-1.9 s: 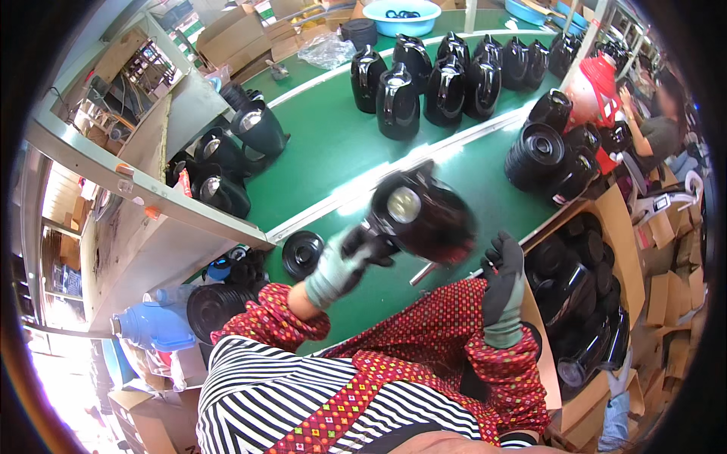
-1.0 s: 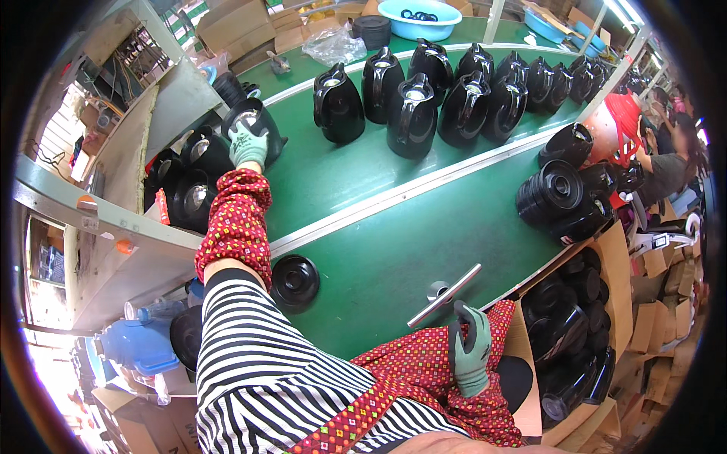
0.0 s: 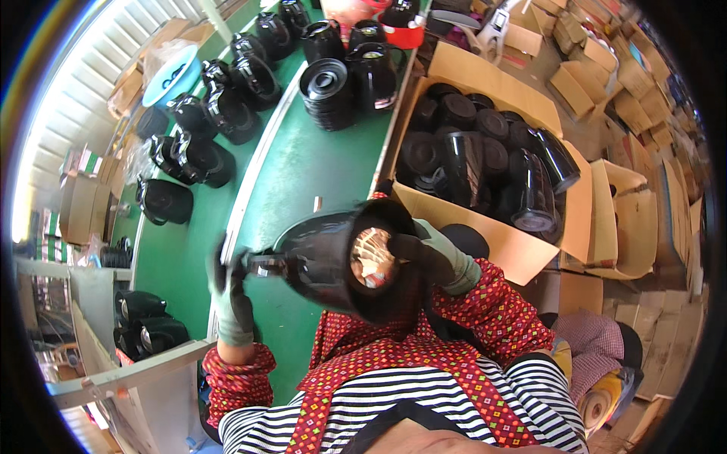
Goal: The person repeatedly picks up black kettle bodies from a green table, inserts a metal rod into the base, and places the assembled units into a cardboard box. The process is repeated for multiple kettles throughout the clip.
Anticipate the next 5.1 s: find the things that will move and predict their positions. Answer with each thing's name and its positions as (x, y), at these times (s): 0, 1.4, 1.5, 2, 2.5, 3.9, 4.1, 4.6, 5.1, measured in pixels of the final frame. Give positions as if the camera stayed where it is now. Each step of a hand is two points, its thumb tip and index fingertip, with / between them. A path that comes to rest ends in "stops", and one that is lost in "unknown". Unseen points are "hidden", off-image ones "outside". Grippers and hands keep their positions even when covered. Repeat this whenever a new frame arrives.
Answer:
black kettle body: (346, 259) (350, 260) (354, 268) (361, 279) (364, 285) (368, 282) (374, 267) (363, 280) (425, 271)
round black base cap: hidden (403, 227) (406, 242) (431, 265) (424, 280) (448, 273) (449, 264) (444, 268) (441, 209)
left hand: (240, 259)/(231, 235) (334, 273)/(336, 256) (338, 276)/(339, 258) (353, 285)/(338, 256) (363, 288)/(350, 259) (336, 289)/(336, 256) (320, 255)/(319, 233) (334, 272)/(343, 245) (389, 335)/(397, 311)
right hand: (390, 242)/(359, 229) (411, 278)/(404, 180) (412, 294)/(403, 195) (445, 289)/(425, 212) (407, 307)/(407, 225) (456, 290)/(433, 216) (440, 235)/(417, 208) (436, 270)/(426, 214) (459, 212)/(443, 208)

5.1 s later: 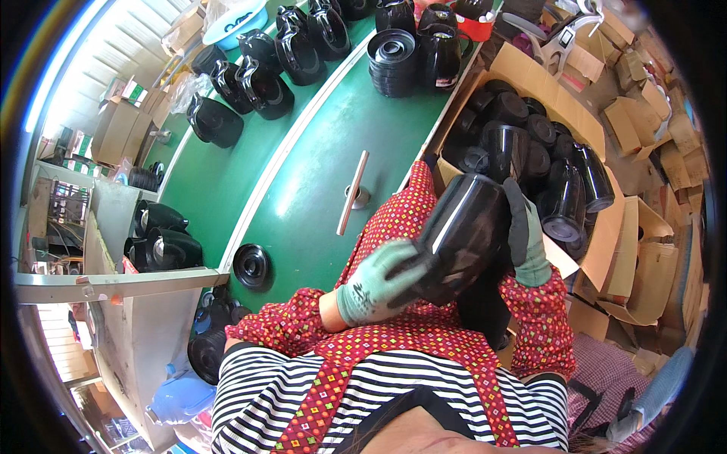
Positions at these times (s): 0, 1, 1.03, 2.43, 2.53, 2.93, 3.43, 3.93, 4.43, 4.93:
black kettle body: (460, 238) (457, 244) (457, 244) (457, 244) (457, 244) (457, 244) (457, 244) (457, 244) (449, 243) (295, 148)
metal T-handle wrench: (353, 193) (441, 208) (451, 215) (461, 219) (461, 209) (458, 215) (455, 223) (456, 215) (348, 191) (356, 189)
round black base cap: (486, 184) (469, 217) (469, 217) (446, 204) (477, 217) (467, 222) (455, 228) (451, 227) (474, 212) hidden
left hand: (409, 294)/(426, 269) (414, 226)/(431, 167) (427, 236)/(448, 169) (490, 280)/(498, 265) (433, 222)/(445, 243) (478, 234)/(481, 175) (436, 222)/(460, 198) (446, 198)/(458, 185) (343, 211)/(330, 183) (274, 185)/(282, 178)
right hand: (502, 194)/(487, 188) (451, 188)/(441, 163) (450, 191)/(441, 169) (448, 218)/(444, 200) (463, 228)/(467, 199) (463, 232)/(469, 199) (467, 229)/(473, 189) (480, 221)/(481, 180) (477, 230)/(488, 208) (420, 149)/(413, 138)

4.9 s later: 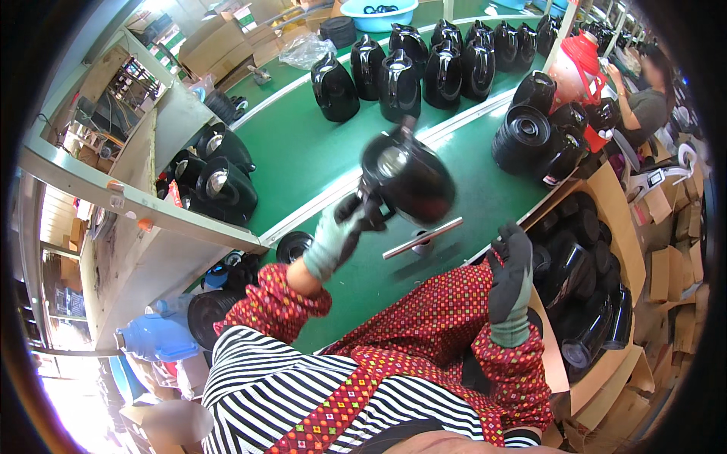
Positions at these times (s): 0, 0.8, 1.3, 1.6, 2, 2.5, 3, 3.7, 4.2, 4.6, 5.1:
black kettle body: (409, 178) (363, 114) stops
black kettle body: (226, 191) (219, 188) (319, 165) (473, 248) (477, 305) (414, 255) (387, 241) (375, 250) (445, 289) (456, 307) (471, 316)
round black base cap: hidden hidden hidden hidden hidden hidden hidden (496, 207) (509, 305) (522, 337) (529, 355)
left hand: (370, 202)/(377, 196) (249, 172)/(215, 177) (321, 201)/(315, 186) (426, 290)/(446, 277) (440, 264)/(455, 254) (418, 233)/(424, 226) (387, 220)/(391, 211) (365, 223)/(371, 203) (449, 300)/(468, 276) (447, 280)/(467, 281) (432, 298)/(442, 263)
right hand: (515, 242)/(510, 225) (483, 262)/(474, 249) (451, 238)/(462, 208) (474, 248)/(477, 213) (530, 323)/(505, 278) (538, 212)/(540, 232) (546, 217)/(546, 231) (476, 219)/(492, 186) (491, 330)/(525, 270) (503, 363)/(540, 301) (540, 353)/(555, 290)

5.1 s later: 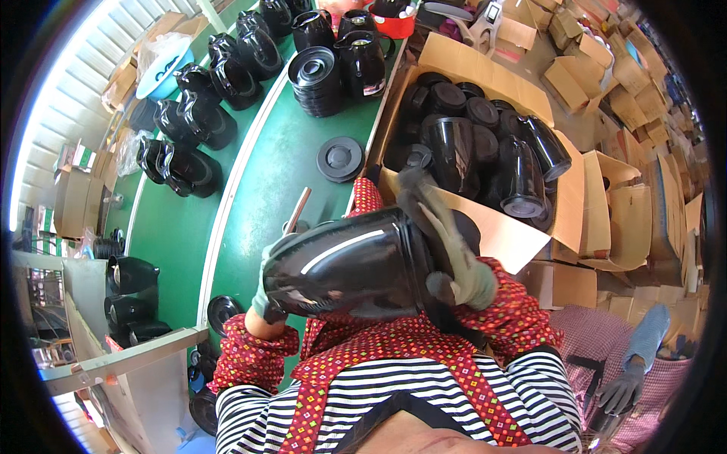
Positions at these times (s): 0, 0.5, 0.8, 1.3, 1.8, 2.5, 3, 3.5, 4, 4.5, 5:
black kettle body: (341, 267) (359, 270) (354, 258) (347, 265) (383, 245) (434, 245) (413, 294) (410, 257) stops
metal T-handle wrench: (295, 217) (295, 217) (295, 217) (295, 217) (295, 217) (295, 217) (294, 225) (372, 203) (390, 205) (407, 208) (402, 216)
round black base cap: (423, 261) (445, 263) (434, 252) (413, 254) (452, 238) (425, 247) (411, 252) (408, 236) (411, 243) (415, 251) (410, 258)
left hand: (320, 272)/(308, 238) (326, 265)/(316, 233) (322, 266)/(314, 232) (348, 264)/(365, 237) (339, 232)/(339, 208) (404, 310)/(400, 267) (298, 256)/(278, 217) (346, 230)/(352, 189) (470, 258)/(476, 222) (347, 235)/(364, 256) (384, 234)/(404, 196)
right hand: (429, 252)/(409, 181) (447, 213)/(396, 212) (451, 226)/(408, 199) (417, 314)/(399, 215) (440, 218)/(414, 198) (487, 188)/(443, 192) (375, 231)/(394, 231) (380, 190)/(363, 167) (404, 213)/(386, 203) (408, 247)/(402, 215) (406, 238)/(411, 201)

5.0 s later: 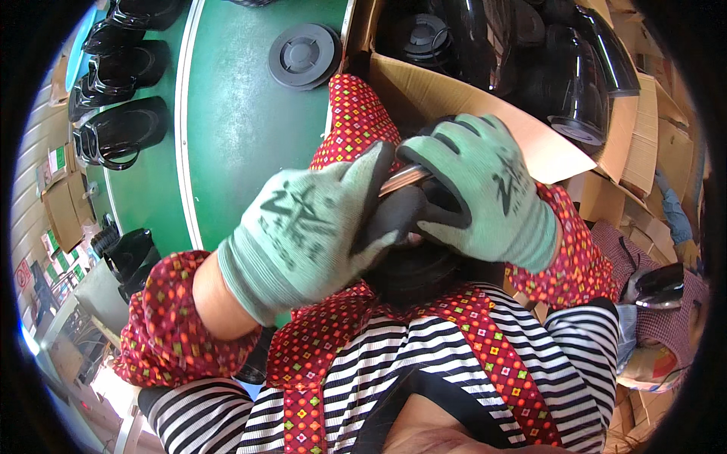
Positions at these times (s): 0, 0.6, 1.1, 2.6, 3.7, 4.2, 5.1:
black kettle body: (415, 291) (415, 291) (415, 291) (116, 171) (105, 178) stops
black kettle body: (129, 252) (129, 252) (129, 252) (129, 252) (206, 157) (345, 191) (321, 177)
metal T-handle wrench: (403, 179) (412, 167) (280, 113) (259, 182) stops
round black base cap: (415, 263) (410, 228) (410, 228) hidden hidden hidden hidden
round black base cap: (304, 57) (304, 57) (304, 57) (304, 57) (304, 57) (304, 57) (277, 109)
left hand: (374, 212)/(408, 134) (388, 145)/(406, 111) (263, 140)/(272, 132) (112, 171)/(117, 172) (208, 262)/(186, 261) (282, 256)/(236, 165) (299, 216)/(275, 187)
right hand: (411, 206)/(422, 140) (445, 201)/(435, 134) (518, 159)/(525, 97) (304, 185)/(282, 160) (176, 224)/(182, 128) (409, 197)/(362, 159) (303, 158)/(281, 48)

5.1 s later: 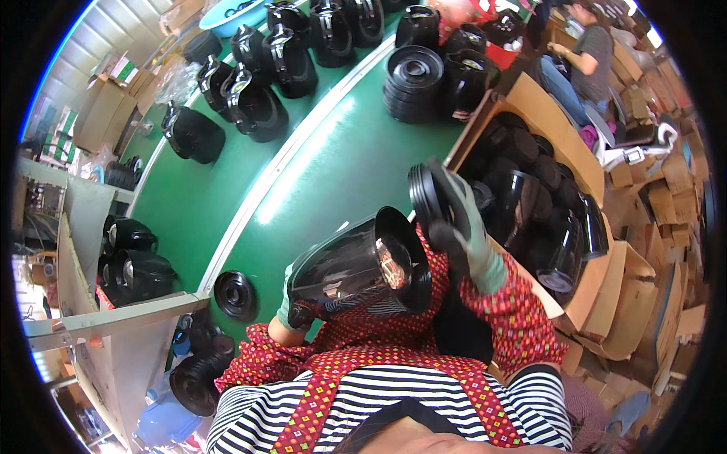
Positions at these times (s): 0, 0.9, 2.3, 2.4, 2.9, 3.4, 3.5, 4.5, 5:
black kettle body: (361, 268) (377, 289) (428, 310) (417, 325) (447, 305) (495, 334) (491, 329) (452, 339) hidden
metal T-handle wrench: (342, 227) (342, 227) (342, 227) (342, 227) (342, 227) (342, 227) (342, 227) (390, 220) hidden
round black base cap: (429, 201) (473, 317) (510, 336) (501, 353) (506, 302) hidden hidden (463, 306) hidden
left hand: (350, 285)/(342, 254) (360, 285)/(355, 251) (391, 293)/(395, 252) (389, 300)/(417, 278) (390, 274)/(397, 248) (459, 365)/(483, 327) (457, 363)/(478, 328) (363, 261)/(369, 217) (492, 334)/(518, 296)
right hand: (420, 236)/(433, 168) (523, 304)/(478, 273) (526, 324)/(496, 269) (467, 395)/(512, 319) (515, 284)/(490, 258) (528, 283)/(499, 259) (531, 280)/(501, 257) (463, 263)/(453, 234) (469, 255)/(469, 235)

